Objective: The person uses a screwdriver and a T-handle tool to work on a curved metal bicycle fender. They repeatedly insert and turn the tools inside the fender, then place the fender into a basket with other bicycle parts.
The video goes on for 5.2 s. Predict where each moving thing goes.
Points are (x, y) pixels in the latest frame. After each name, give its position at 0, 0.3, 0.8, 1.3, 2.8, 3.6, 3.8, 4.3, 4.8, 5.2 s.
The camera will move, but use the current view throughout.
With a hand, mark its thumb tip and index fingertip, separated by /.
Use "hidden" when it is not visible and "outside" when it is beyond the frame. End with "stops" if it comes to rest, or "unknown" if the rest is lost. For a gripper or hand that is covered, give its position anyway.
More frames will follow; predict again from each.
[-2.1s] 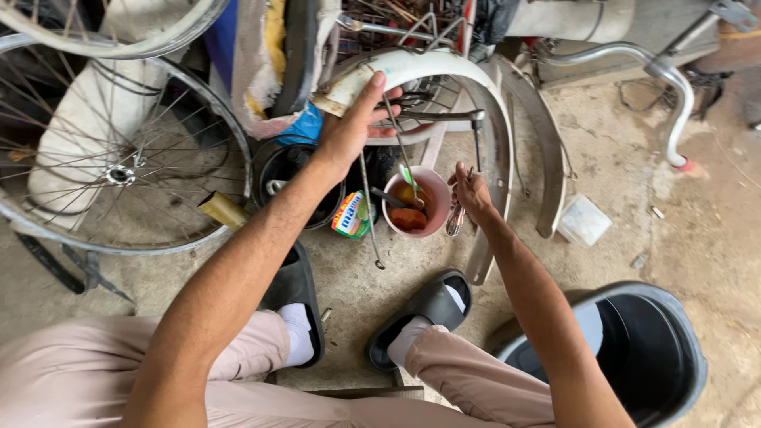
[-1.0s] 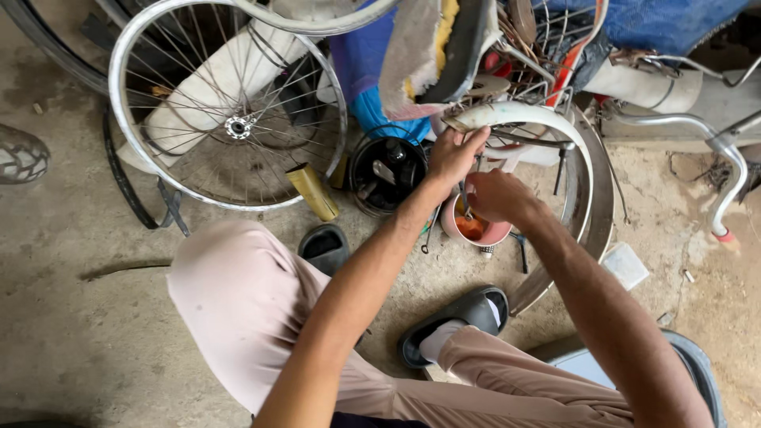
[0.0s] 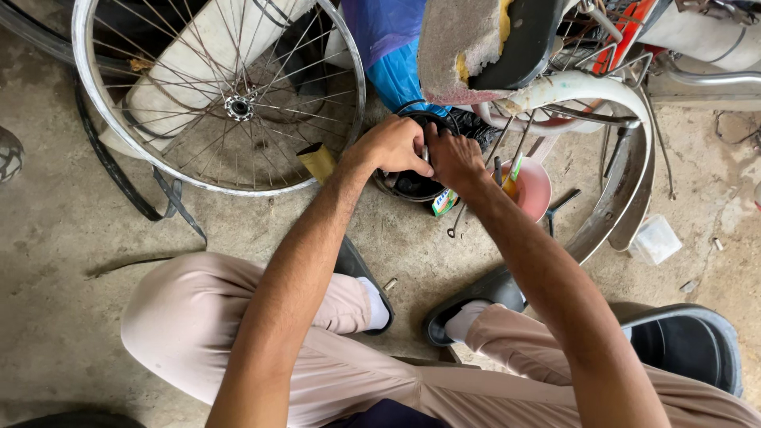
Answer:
left hand: (424, 176)/(414, 159) (408, 181)/(408, 163) (393, 179)/(400, 160) (413, 158)/(414, 142) (422, 143)/(415, 128) (414, 169)/(403, 156) (393, 170)/(393, 170) (383, 160)/(377, 163) (391, 150)/(382, 143) (394, 129)/(380, 124)
right hand: (431, 172)/(434, 134) (441, 168)/(444, 125) (452, 171)/(449, 131) (441, 166)/(440, 152) (435, 183)/(425, 170) (440, 167)/(445, 141) (431, 176)/(445, 138) (435, 169)/(441, 139) (441, 179)/(433, 166) (434, 187)/(434, 170)

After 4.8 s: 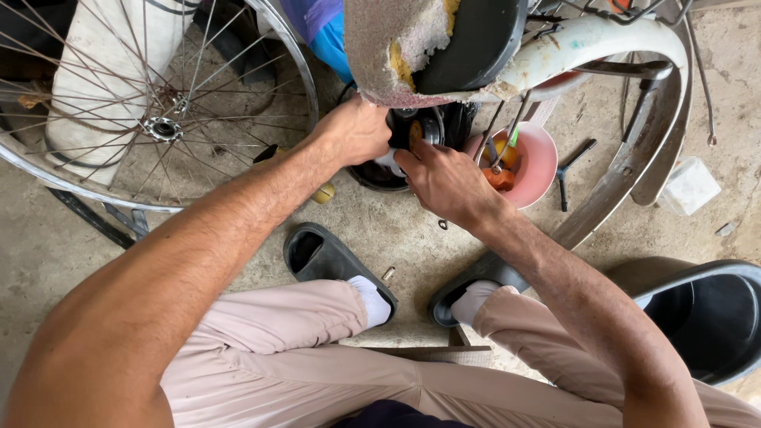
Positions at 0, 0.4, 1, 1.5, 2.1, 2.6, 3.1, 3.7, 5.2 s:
white curved metal bicycle fender: (674, 50) (674, 50) (674, 50) (674, 50) (674, 50) (674, 50) (674, 50) (674, 50) outside
red-handled metal tool: hidden hidden hidden hidden hidden hidden (393, 117) (411, 122) outside
left hand: (362, 141)/(350, 136) (356, 122)/(336, 121) (323, 149)/(318, 121) (346, 148)/(335, 146) (359, 141)/(349, 115) (350, 113)/(337, 107) (351, 126)/(339, 118) (344, 133)/(333, 121) (721, 114)/(716, 135)
right hand: (416, 173)/(405, 158) (412, 181)/(408, 163) (406, 178)/(406, 155) (401, 177)/(401, 157) (407, 150)/(399, 132) (374, 92)/(382, 106) (375, 104)/(377, 107) (458, 93)/(448, 97) outside

